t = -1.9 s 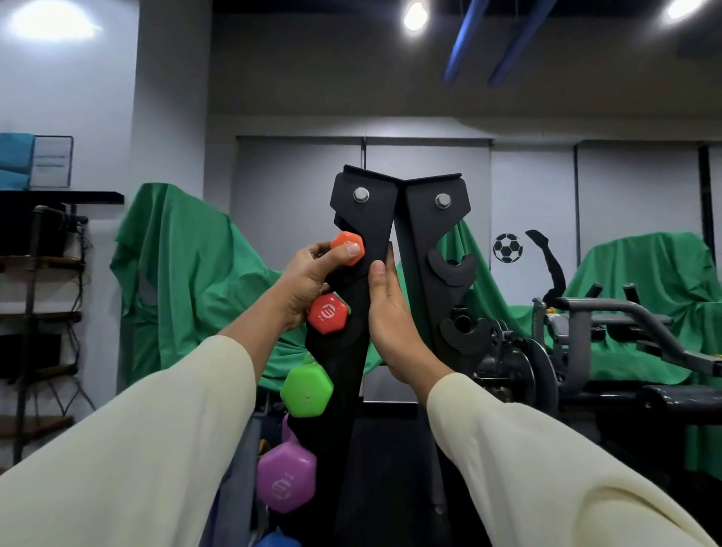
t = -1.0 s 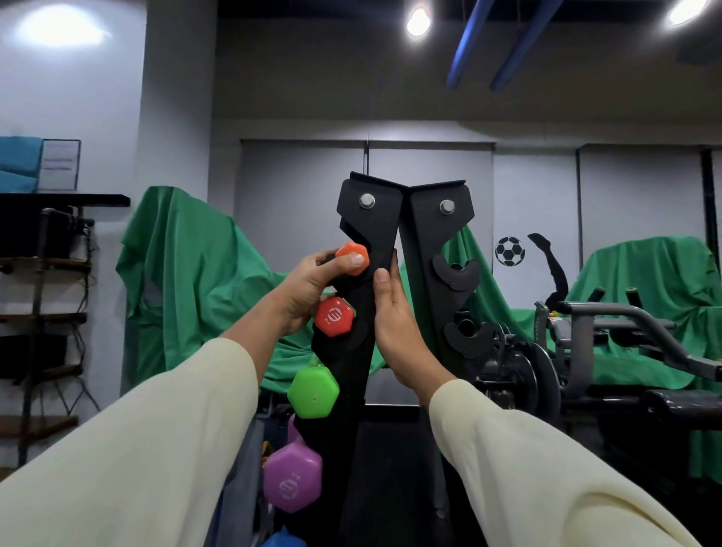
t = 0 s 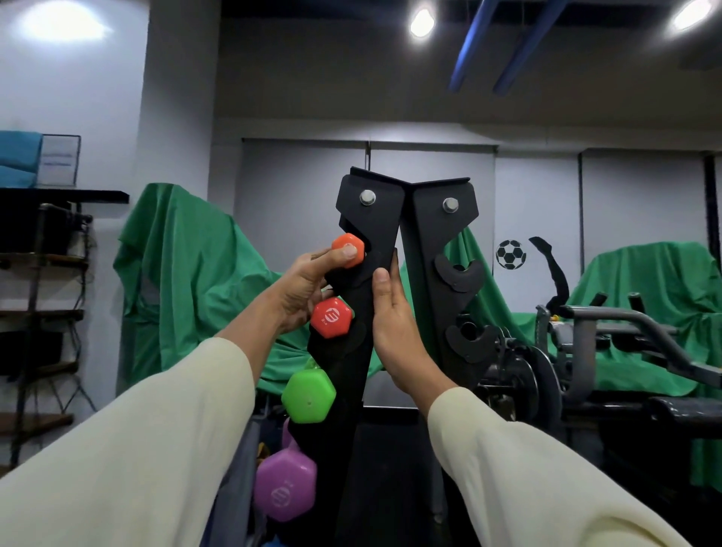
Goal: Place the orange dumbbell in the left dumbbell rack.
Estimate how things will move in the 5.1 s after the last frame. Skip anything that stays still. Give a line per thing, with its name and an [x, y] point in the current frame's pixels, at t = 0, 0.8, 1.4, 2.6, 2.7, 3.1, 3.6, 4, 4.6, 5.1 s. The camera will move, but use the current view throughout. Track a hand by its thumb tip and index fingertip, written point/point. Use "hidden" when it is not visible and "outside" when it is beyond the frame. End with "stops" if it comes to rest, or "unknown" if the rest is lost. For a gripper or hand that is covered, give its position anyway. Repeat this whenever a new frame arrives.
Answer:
left hand: [359, 255]/[365, 258] [316, 248]/[326, 246] [357, 254]/[361, 260] [350, 239]/[356, 252] [356, 247]/[359, 257] [354, 252]/[357, 262] [328, 246]/[302, 235] [327, 420]/[324, 306] outside outside
right hand: [378, 267]/[385, 247] [378, 267]/[386, 248] [377, 266]/[381, 249] [375, 271]/[380, 262] [375, 271]/[378, 261] [375, 269]/[379, 262] [377, 274]/[402, 257] [391, 359]/[414, 290] outside outside

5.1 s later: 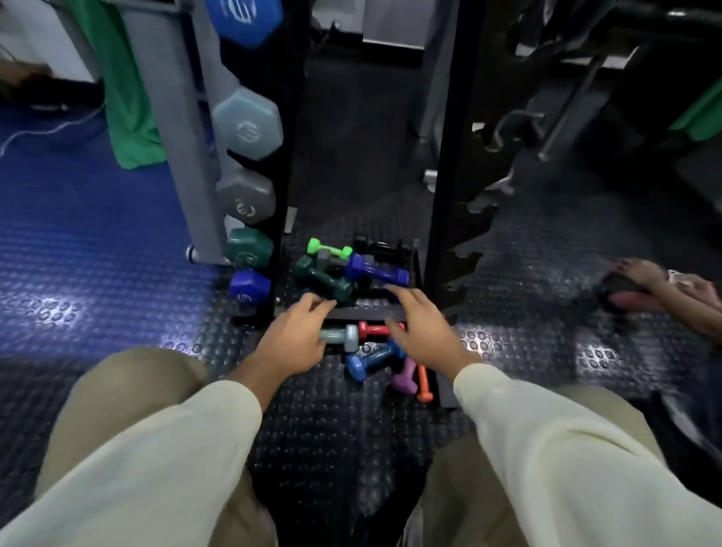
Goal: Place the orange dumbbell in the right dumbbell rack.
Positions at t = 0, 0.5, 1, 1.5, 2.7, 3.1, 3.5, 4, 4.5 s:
orange dumbbell: [423, 382] [423, 382] [423, 382] [425, 383] [398, 334] [374, 252] [392, 63] outside outside
left hand: [325, 337]/[332, 296] [361, 359]/[352, 330] [370, 375]/[359, 350] [401, 366]/[402, 349] [388, 318]/[380, 307] [352, 248]/[348, 244] [380, 28]/[355, 13] unknown
right hand: [387, 319]/[390, 285] [400, 358]/[407, 338] [394, 374]/[412, 365] [427, 391]/[426, 388] [406, 338]/[396, 327] [394, 250]/[394, 234] [439, 14]/outside unknown

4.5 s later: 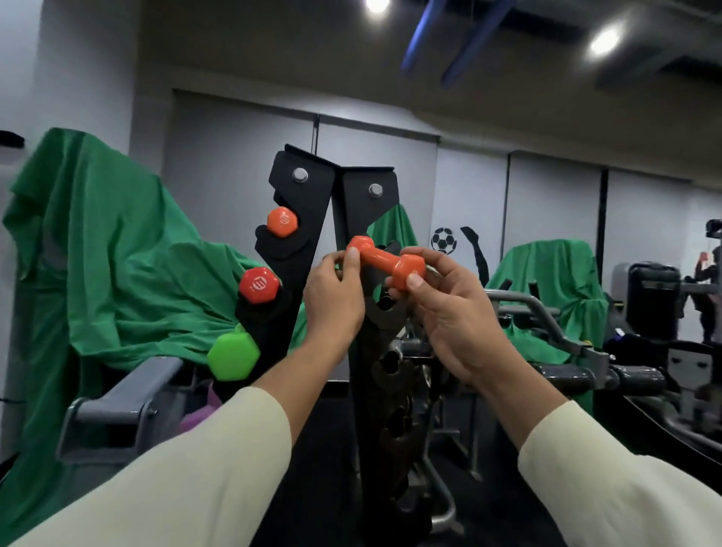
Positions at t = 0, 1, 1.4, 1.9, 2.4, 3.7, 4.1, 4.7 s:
orange dumbbell: [385, 262] [383, 233] stops
left hand: [351, 248]/[350, 253] [368, 261]/[343, 241] [372, 233]/[350, 234] [377, 234]/[376, 236] [377, 237]/[374, 237] [358, 289]/[343, 258] [359, 288]/[344, 259] [356, 297]/[347, 263]
right hand: [409, 281]/[405, 257] [379, 233]/[384, 219] [377, 236]/[382, 220] [383, 237]/[380, 225] [379, 255]/[383, 220] [385, 248]/[384, 217] [381, 245]/[393, 218] [384, 263]/[396, 228]

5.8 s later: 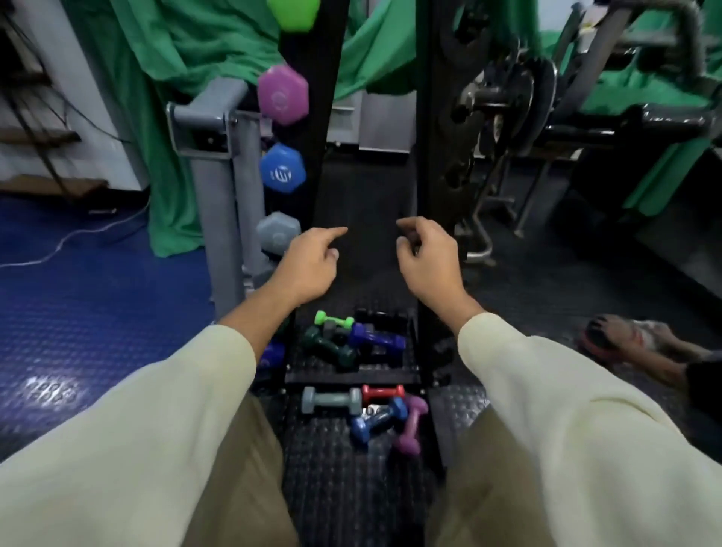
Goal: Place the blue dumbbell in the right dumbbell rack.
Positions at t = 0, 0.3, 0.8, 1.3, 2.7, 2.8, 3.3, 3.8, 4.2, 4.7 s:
blue dumbbell: [379, 420] [379, 420] [379, 420] [379, 420] [377, 416] [374, 411] [372, 359] [385, 287] [445, 241] [472, 246]
left hand: [330, 249]/[344, 227] [340, 324]/[345, 305] [349, 376]/[346, 372] [379, 398]/[371, 387] [372, 430]/[355, 427] [365, 425]/[349, 419] [357, 370]/[346, 360] [362, 279]/[348, 272] [411, 219]/[408, 229] [470, 210]/[460, 206]
right hand: [402, 238]/[399, 223] [389, 310]/[386, 299] [386, 381]/[388, 381] [394, 395]/[396, 396] [389, 400]/[395, 396] [388, 399]/[394, 394] [391, 352]/[398, 346] [411, 285]/[426, 280] [473, 267]/[479, 227] [472, 285]/[479, 260]

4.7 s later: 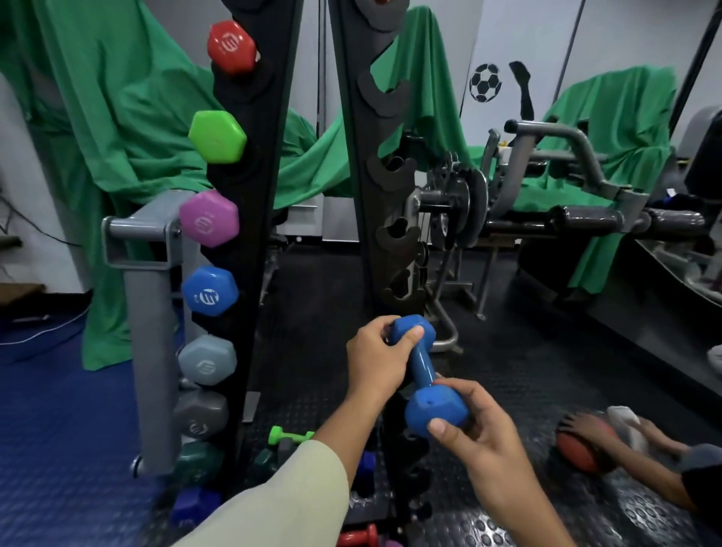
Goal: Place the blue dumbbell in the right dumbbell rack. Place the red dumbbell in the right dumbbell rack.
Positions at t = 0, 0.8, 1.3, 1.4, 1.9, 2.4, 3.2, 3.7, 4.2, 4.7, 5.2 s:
blue dumbbell: [423, 370] [418, 327] [416, 342] stops
left hand: [418, 326]/[407, 321] [380, 348]/[370, 300] [379, 349]/[366, 303] [379, 348]/[365, 302] [383, 355]/[371, 310] [388, 388]/[371, 344] [364, 426]/[356, 376] [314, 469]/[308, 426] [290, 507]/[280, 465] [325, 525]/[312, 497] [345, 541]/[338, 540]
right hand: [428, 424]/[433, 389] [409, 352]/[420, 336] [414, 349]/[420, 333] [408, 353]/[414, 330] [408, 351]/[424, 322] [398, 366]/[397, 336] [391, 367]/[397, 339] [361, 406]/[379, 374] [329, 467]/[332, 449] [349, 521]/[356, 507] [357, 542]/[371, 534]

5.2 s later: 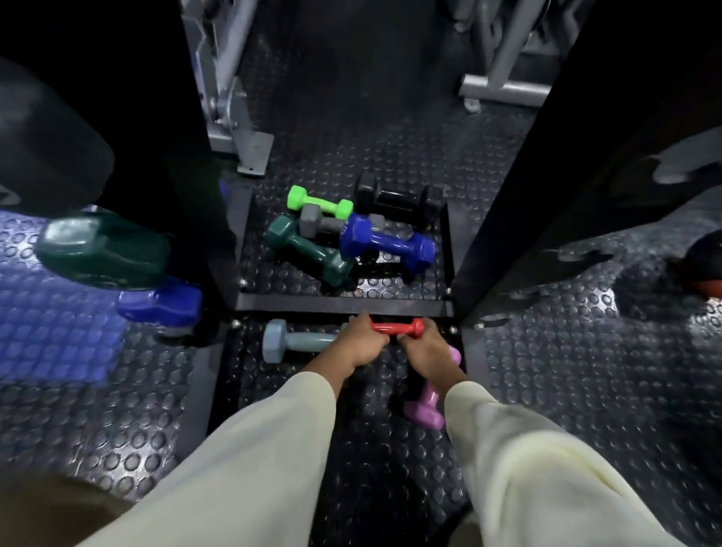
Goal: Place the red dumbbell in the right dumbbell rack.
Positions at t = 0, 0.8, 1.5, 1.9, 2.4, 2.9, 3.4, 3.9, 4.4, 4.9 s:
red dumbbell: [395, 328] [395, 329] [395, 321] [378, 257] hidden hidden hidden hidden hidden hidden
left hand: [389, 341]/[378, 332] [371, 331]/[363, 324] [377, 331]/[378, 308] [339, 271]/[352, 237] unknown
right hand: [402, 340]/[418, 331] [409, 341]/[411, 335] [423, 311]/[417, 305] [417, 282]/[407, 227] unknown

